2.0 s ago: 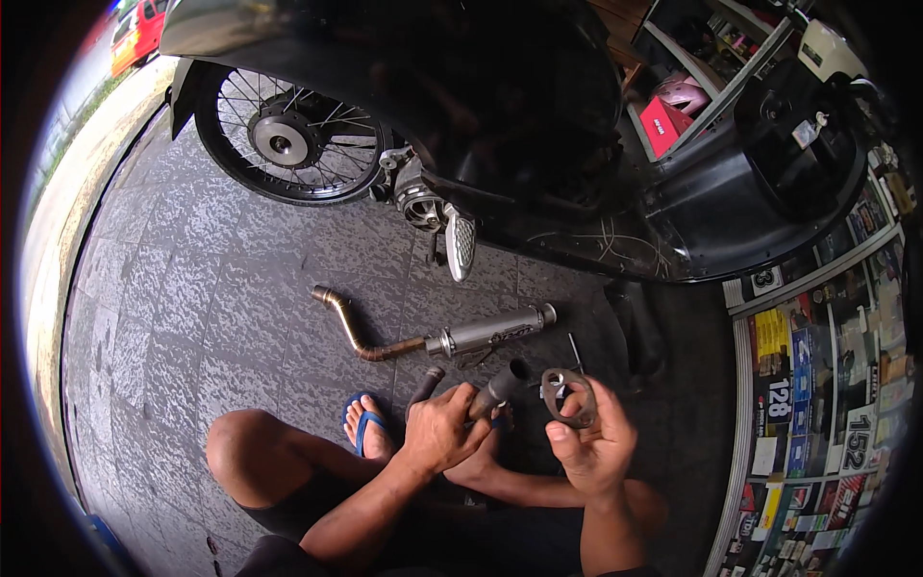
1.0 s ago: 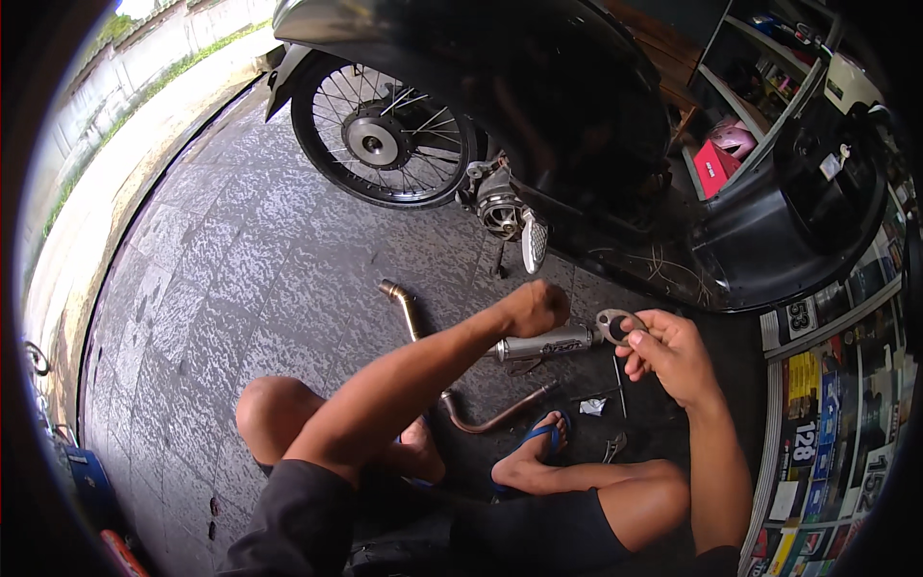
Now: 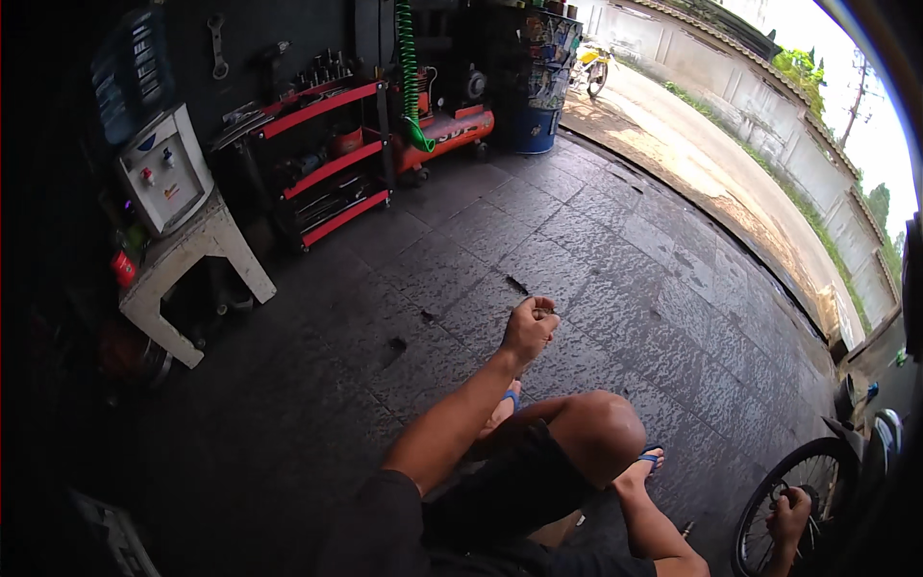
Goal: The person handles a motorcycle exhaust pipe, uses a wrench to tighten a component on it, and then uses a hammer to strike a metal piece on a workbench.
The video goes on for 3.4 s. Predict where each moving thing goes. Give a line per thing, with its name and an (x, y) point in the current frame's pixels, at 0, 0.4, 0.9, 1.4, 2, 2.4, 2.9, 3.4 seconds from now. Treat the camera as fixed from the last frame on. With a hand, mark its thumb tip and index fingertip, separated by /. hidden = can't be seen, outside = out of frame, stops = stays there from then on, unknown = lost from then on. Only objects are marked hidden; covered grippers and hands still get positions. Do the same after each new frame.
oval metal exhaust flange: (786, 493) (720, 266) (329, 229) (370, 331) (355, 326) stops
larger black cut-open jerrycan oil pan: hidden (236, 283) (236, 283) (236, 283) (230, 281) (263, 322) (325, 304) (213, 370)
smaller black cut-open jerrycan oil pan: hidden (205, 310) (205, 310) (205, 310) (205, 310) (205, 310) (219, 312) (187, 435)
left hand: (555, 312)/(551, 303) (406, 317)/(409, 313) (286, 306)/(290, 292) (272, 321)/(271, 316) (275, 391)/(251, 396) (255, 368)/(236, 362) (259, 333)/(257, 335) (250, 452)/(239, 463)
right hand: (789, 490)/(784, 486) (731, 274)/(727, 271) (352, 227)/(350, 230) (385, 324)/(385, 327) (259, 308)/(261, 291) (330, 335)/(326, 328) (397, 300)/(392, 298) (282, 360)/(274, 358)

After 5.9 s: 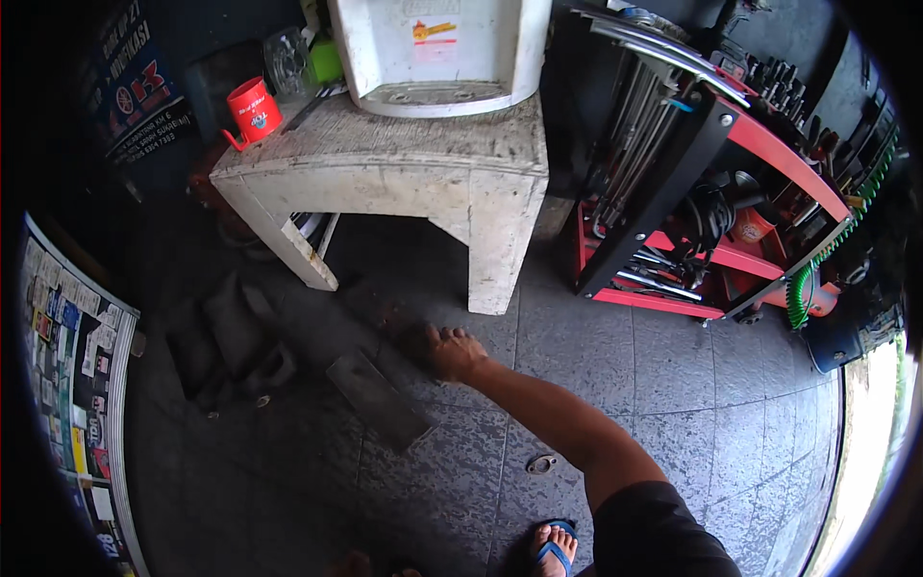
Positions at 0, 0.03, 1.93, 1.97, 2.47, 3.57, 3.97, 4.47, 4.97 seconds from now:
oval metal exhaust flange: (541, 464) (541, 464) (541, 464) (541, 464) (541, 464) (425, 439) (395, 409) (404, 408) (411, 406)
dark worn wooden block: (401, 326) (394, 318) (548, 320) stops
ball-peen hammer with black handle: hidden hidden hidden hidden hidden (631, 421) (592, 444) (605, 464) (443, 418)
left hand: (364, 560)/(358, 557) (363, 556)/(357, 554) outside outside (489, 558)/(482, 547) (423, 439)/(417, 429) (382, 412)/(379, 419) (386, 404)/(400, 421) (391, 403)/(408, 417)
right hand: (443, 361)/(440, 319) (440, 365)/(435, 321) (667, 249)/(673, 247) (668, 244)/(680, 243) (692, 268)/(700, 259) (621, 425)/(636, 421) (601, 450)/(601, 423) (607, 482)/(621, 472) (433, 439)/(457, 427)

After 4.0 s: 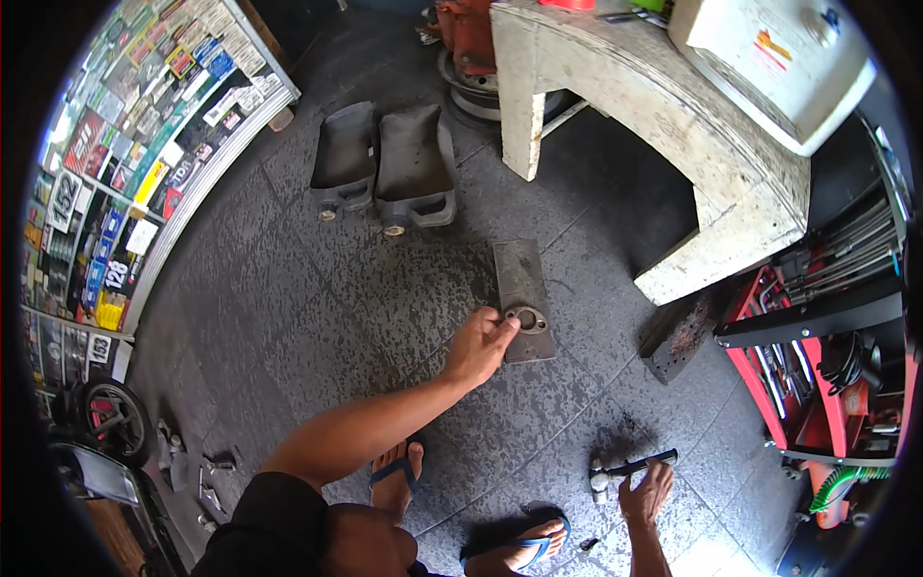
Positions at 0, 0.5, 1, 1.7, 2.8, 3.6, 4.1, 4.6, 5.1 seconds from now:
oval metal exhaust flange: (525, 319) (532, 323) (540, 326) (542, 331) (535, 311) (532, 322) (538, 325) (544, 330) (548, 337)
ball-peen hammer with black handle: (629, 467) (622, 491) (574, 358) (573, 349) (549, 367) (578, 385) (573, 362) (562, 344) (567, 354)
left hand: (514, 314)/(503, 317) (521, 309)/(520, 332) (527, 312)/(532, 334) (531, 311)/(534, 335) (535, 301)/(498, 222) (523, 323)/(545, 306) (543, 337)/(541, 334) (542, 339)/(543, 353) (549, 338)/(553, 352)
right hand: (631, 477)/(650, 456) (612, 507)/(624, 508) (556, 370)/(576, 373) (558, 359)/(578, 365) (529, 376)/(556, 385) (557, 397)/(566, 403) (556, 375)/(570, 380) (546, 359)/(570, 362) (557, 359)/(581, 359)

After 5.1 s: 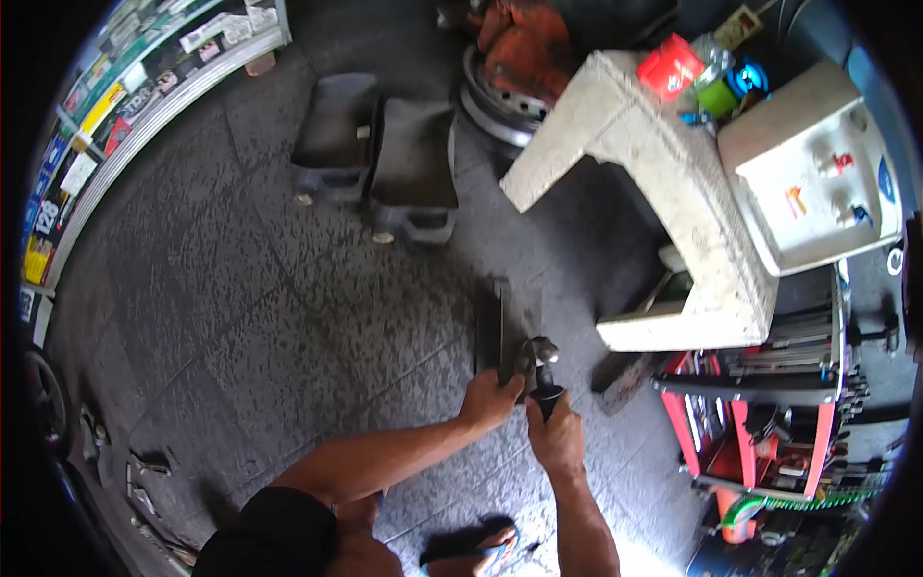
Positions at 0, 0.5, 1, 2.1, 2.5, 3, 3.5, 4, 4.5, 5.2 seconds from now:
ball-peen hammer with black handle: (544, 384) (539, 372) (559, 392) (583, 411) (563, 427) (568, 423) (585, 415) (589, 405) (590, 423) (555, 402)
left hand: (526, 366)/(522, 376) (513, 365)/(505, 382) (515, 366)/(501, 388) (492, 379)/(481, 377) (507, 359)/(535, 347) (518, 388)/(495, 385) (517, 368)/(502, 386) (520, 371)/(500, 363) (516, 367)/(510, 382) (526, 383)/(500, 399)
right hand: (536, 388)/(555, 389) (523, 392)/(544, 390) (540, 403)/(555, 406) (557, 415)/(564, 419) (537, 435)/(541, 439) (542, 431)/(545, 435) (550, 419)/(560, 421) (564, 412)/(567, 418) (566, 426)/(563, 434) (535, 413)/(555, 416)

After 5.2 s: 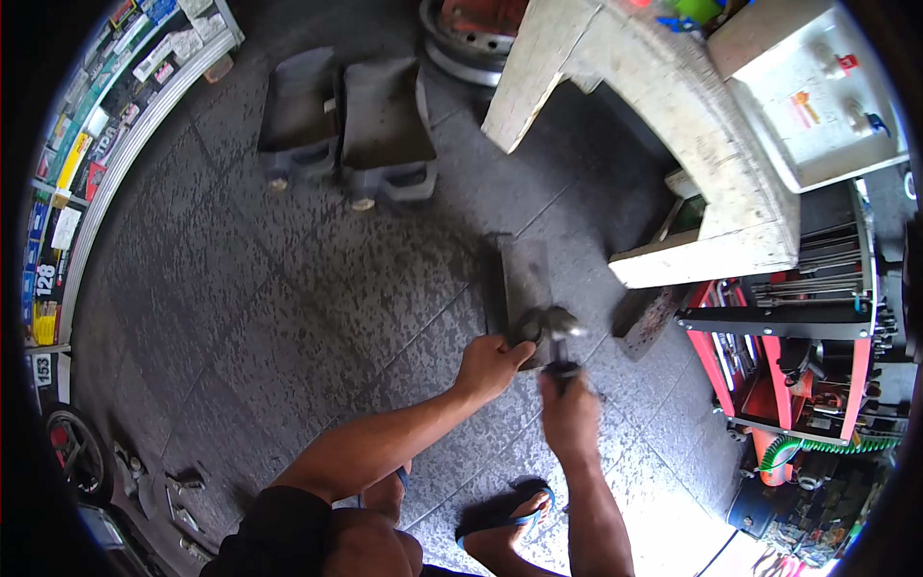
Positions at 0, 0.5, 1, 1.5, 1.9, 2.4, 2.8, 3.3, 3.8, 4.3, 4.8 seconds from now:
ball-peen hammer with black handle: (560, 361) (557, 344) (554, 343) (547, 401) (550, 393) (617, 398) (555, 425) (532, 460) (546, 435) (577, 412) (548, 387)
left hand: (533, 342)/(508, 363) (527, 341)/(503, 363) (519, 337)/(498, 360) (541, 310)/(528, 320) (539, 302)/(530, 318) (544, 383)/(538, 403) outside (521, 408)/(519, 412) (537, 310)/(522, 304) (540, 310)/(532, 312) (538, 310)/(528, 312)
right hand: (544, 374)/(567, 375) (544, 354)/(563, 356) (539, 352)/(560, 357) (533, 411)/(546, 415) (536, 399)/(553, 401) (598, 399)/(599, 403) (560, 427)/(587, 420) (532, 339)/(546, 329) (526, 439)/(555, 440) (559, 423)/(557, 424) (536, 397)/(552, 402)

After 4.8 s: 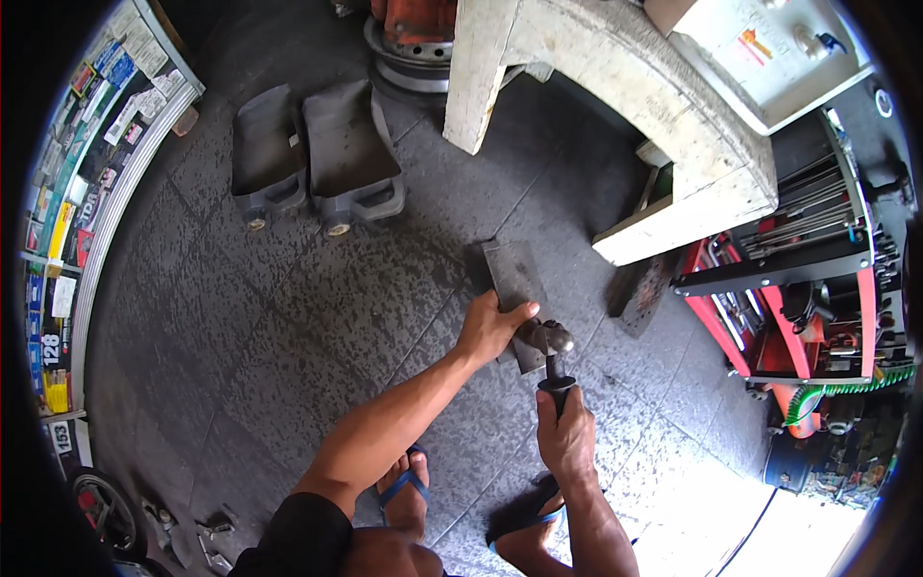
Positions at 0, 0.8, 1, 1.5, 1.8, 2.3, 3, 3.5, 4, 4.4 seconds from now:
oval metal exhaust flange: (529, 326) (528, 319) (527, 318) (547, 348) (525, 308) (527, 314) (525, 314) (525, 313) stops
ball-peen hammer with black handle: (555, 375) (595, 388) (584, 398) (577, 403) (588, 395) (576, 365) (566, 358) (570, 346) (556, 317) (572, 312)
left hand: (535, 299)/(526, 302) (522, 347)/(516, 340) (538, 355)/(534, 328) (545, 347)/(535, 338) (522, 284)/(501, 260) (531, 293)/(522, 296) (531, 291)/(526, 294) (545, 323)/(536, 330) stops
right hand: (546, 387)/(564, 390) (586, 393)/(581, 411) (577, 402)/(570, 419) (571, 406)/(563, 423) (581, 401)/(573, 418) (569, 382)/(570, 383) (560, 373)/(570, 380) (568, 357)/(575, 365) (547, 337)/(562, 337) (556, 331)/(569, 335)

